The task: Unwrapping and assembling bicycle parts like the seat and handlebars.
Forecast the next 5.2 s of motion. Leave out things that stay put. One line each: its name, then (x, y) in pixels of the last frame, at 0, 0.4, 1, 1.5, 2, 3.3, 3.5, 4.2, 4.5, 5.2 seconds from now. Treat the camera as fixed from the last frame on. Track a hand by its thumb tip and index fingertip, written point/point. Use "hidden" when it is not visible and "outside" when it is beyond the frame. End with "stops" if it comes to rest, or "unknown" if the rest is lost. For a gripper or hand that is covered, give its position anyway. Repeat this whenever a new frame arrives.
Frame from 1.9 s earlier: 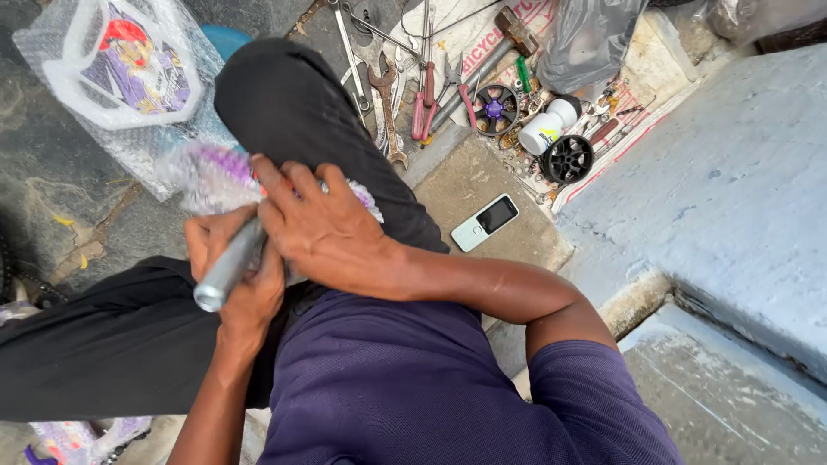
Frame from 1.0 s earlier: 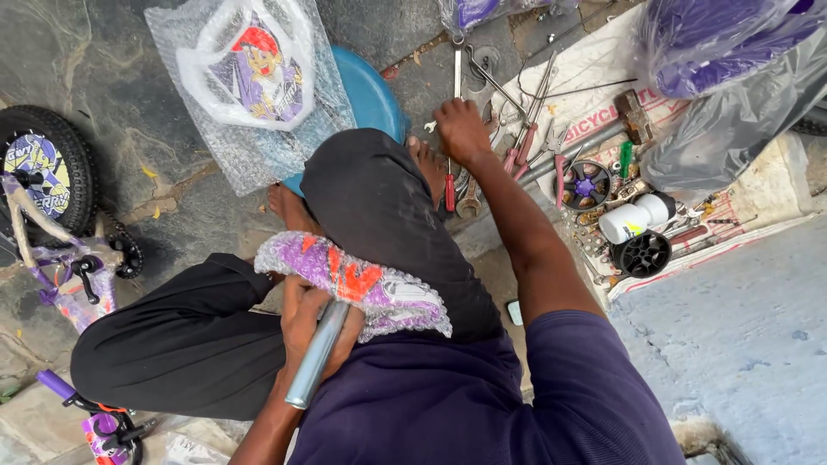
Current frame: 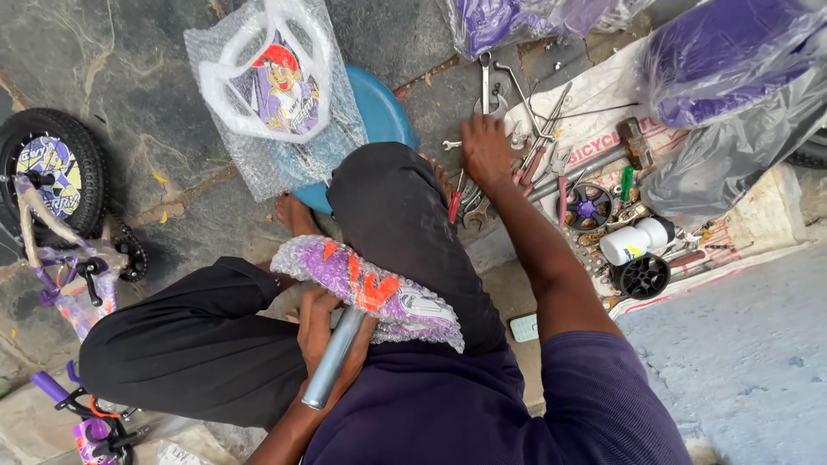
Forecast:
bubble-wrapped purple bicycle seat with metal post: (367, 292) (373, 293) (385, 285) (413, 257) (383, 272) (384, 271) (381, 263) (408, 276) (395, 265) (396, 272)
small steel spanner: (460, 143) (440, 122) (445, 184) outside hidden outside outside outside outside outside
left hand: (375, 308)/(347, 290) (378, 305)/(354, 297) (390, 309)/(367, 287) (431, 282)/(395, 255) (393, 287)/(362, 271) (386, 282)/(378, 279) (380, 278)/(373, 279) (399, 269)/(402, 269) (384, 279)/(383, 280) (393, 281)/(389, 284)
right hand: (478, 136)/(476, 115) (448, 130)/(443, 117) (445, 139)/(449, 117) (634, 283)/(616, 241) (456, 329)/(446, 311) (430, 334)/(425, 308) (473, 359)/(466, 340) (446, 304)/(444, 289) (465, 360)/(455, 343) (487, 392)/(476, 362)

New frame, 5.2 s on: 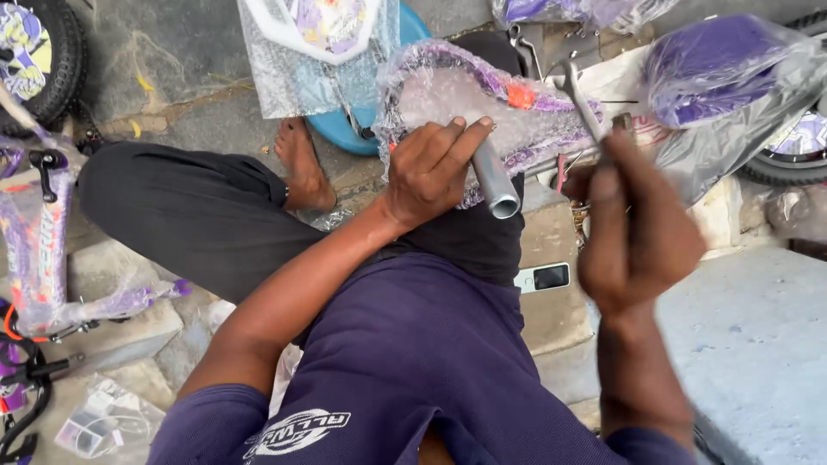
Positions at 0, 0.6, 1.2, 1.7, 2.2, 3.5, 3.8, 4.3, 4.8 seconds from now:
bubble-wrapped purple bicycle seat with metal post: (481, 123) (470, 118) (476, 119) (458, 116) (469, 126) (474, 128) (461, 132) (476, 133) (449, 137)
small steel spanner: (585, 114) (556, 111) (509, 160) (521, 108) (491, 163) (513, 168) (513, 111) (503, 175) (482, 84)
left hand: (462, 146)/(485, 121) (462, 154)/(494, 126) (477, 160)/(486, 126) (462, 149)/(476, 121) (462, 155)/(467, 127) (468, 167)/(471, 135) (468, 164)/(477, 140) stops
right hand: (613, 168)/(616, 131) (531, 115)/(538, 100) (536, 204)/(529, 179) (522, 83)/(517, 45) (512, 212)/(509, 186) (515, 186)/(511, 154) (539, 99)/(529, 71) (503, 214)/(504, 191) (479, 61)/(473, 43)

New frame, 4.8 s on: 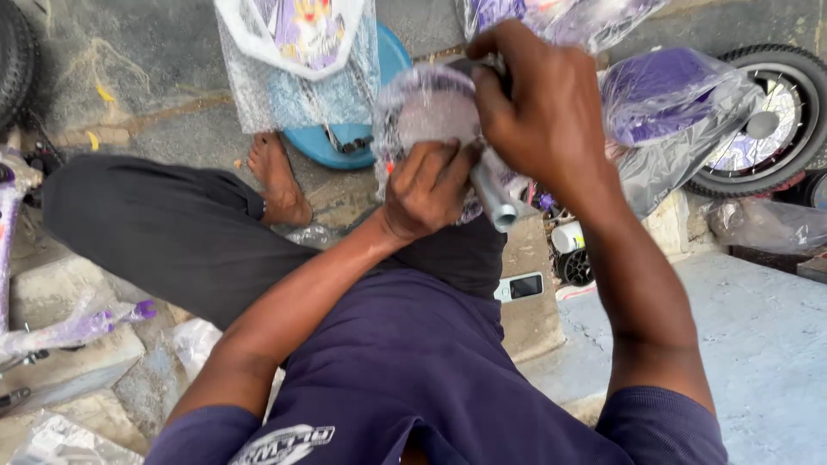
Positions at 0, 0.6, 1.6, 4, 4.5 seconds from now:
bubble-wrapped purple bicycle seat with metal post: (446, 136) (474, 136) (468, 151) (516, 165) (442, 72)
bubble-wrapped white cartoon backrest: (297, 52) (297, 52) (297, 52) (281, 109) (288, 115)
small steel spanner: (485, 84) (497, 182) (667, 138) hidden hidden
left hand: (460, 164)/(471, 140) (460, 170)/(467, 136) (468, 179)/(455, 155) (221, 71)/(217, 57) (339, 91)/(340, 45)
right hand: (482, 62)/(478, 45) (511, 215)/(516, 193) (711, 147)/(704, 148) (536, 169)/(561, 128) (449, 89)/(465, 57)

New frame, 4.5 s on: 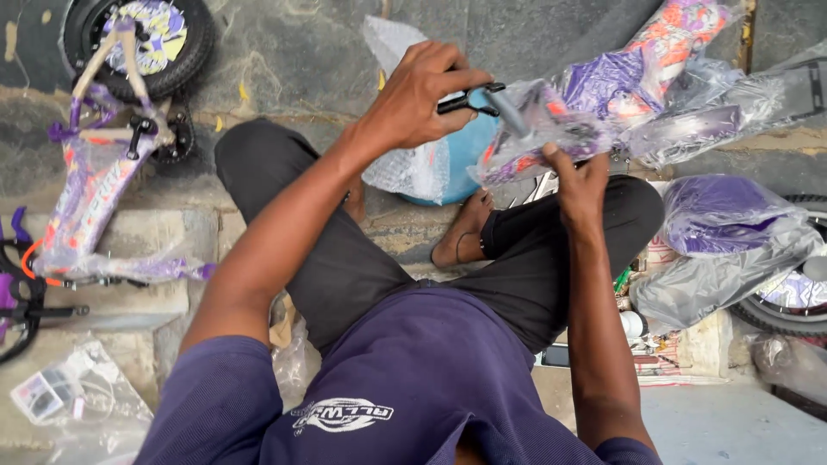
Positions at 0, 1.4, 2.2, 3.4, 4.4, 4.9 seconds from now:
bubble-wrapped purple bicycle seat with metal post: (549, 132) (507, 113) (511, 114) (518, 101) (539, 104) (544, 105)
bubble-wrapped white cartoon backrest: (411, 129) (401, 114) (408, 112) (483, 59) (493, 55) (489, 54)
large rusty wrench: hidden hidden hidden (544, 216) (556, 243) (605, 218)
red-handled screwdriver: hidden hidden hidden (497, 223) (580, 271) (563, 253)
left hand: (468, 119)/(484, 84) (497, 109)/(485, 89) (494, 119)/(484, 97) (494, 112)/(483, 89) (522, 121)/(511, 88) (523, 123)/(514, 92)
right hand: (553, 146)/(571, 125) (541, 119)/(527, 99) (548, 130)/(533, 105) (514, 215)/(520, 220) (566, 230)/(582, 232) (551, 214)/(561, 220)

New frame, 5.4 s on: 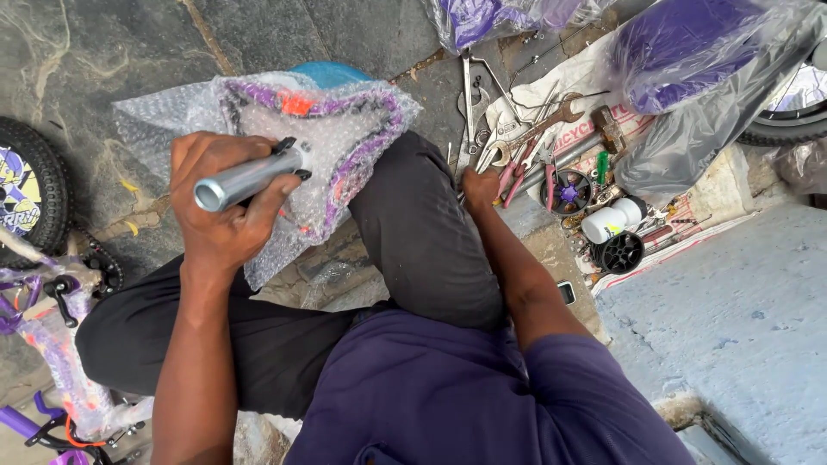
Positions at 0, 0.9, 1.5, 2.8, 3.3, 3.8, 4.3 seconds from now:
bubble-wrapped purple bicycle seat with metal post: (310, 145) (298, 186) (294, 187) (308, 203) (316, 220) (327, 226) (334, 244)
bubble-wrapped white cartoon backrest: (213, 129) (167, 211) (165, 215) (172, 240) (171, 231) (179, 229) (191, 234)
silver groove-joint pliers: (483, 161) (296, 372) (242, 385) (273, 374) (281, 372) (262, 405) (311, 375)
left hand: (305, 179)/(265, 158) (303, 215)/(270, 191) (313, 226)/(285, 198) (304, 241)/(283, 209) (324, 258)/(297, 223) (333, 265)/(307, 228) (341, 282)/(326, 259)
right hand: (466, 170)/(478, 179) (472, 263)/(457, 230) (431, 274)/(420, 251) (451, 288)/(440, 263) (449, 296)/(452, 268) (433, 308)/(443, 303) (442, 355)/(478, 359)

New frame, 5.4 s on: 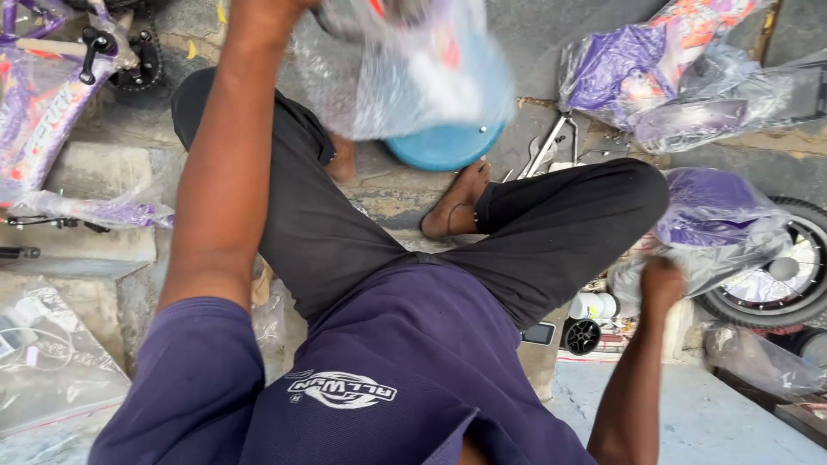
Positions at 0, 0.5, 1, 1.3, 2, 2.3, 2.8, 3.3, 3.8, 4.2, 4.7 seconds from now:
bubble-wrapped purple bicycle seat with metal post: hidden hidden (479, 14) (504, 74) (480, 102) (487, 108) (509, 83) (507, 76) (504, 80) (507, 80) (510, 86)
bubble-wrapped white cartoon backrest: hidden hidden (348, 121) (370, 87) (403, 80) (404, 70) (421, 84) (424, 76) (419, 79) (422, 79) (407, 71)
steel clamp bolt: hidden (397, 129) (475, 139) (478, 129) (494, 76) (494, 89) (509, 38) (502, 44) (498, 64) (502, 67) (505, 70)
right hand: (656, 256)/(654, 264) (394, 135)/(412, 127) (474, 144)/(480, 140) (480, 146)/(478, 146) (511, 52)/(522, 38) (498, 67)/(506, 56) (513, 14)/(522, 8) (510, 26)/(512, 10) (506, 40)/(507, 32) (504, 45)/(498, 23) (511, 50)/(500, 31)

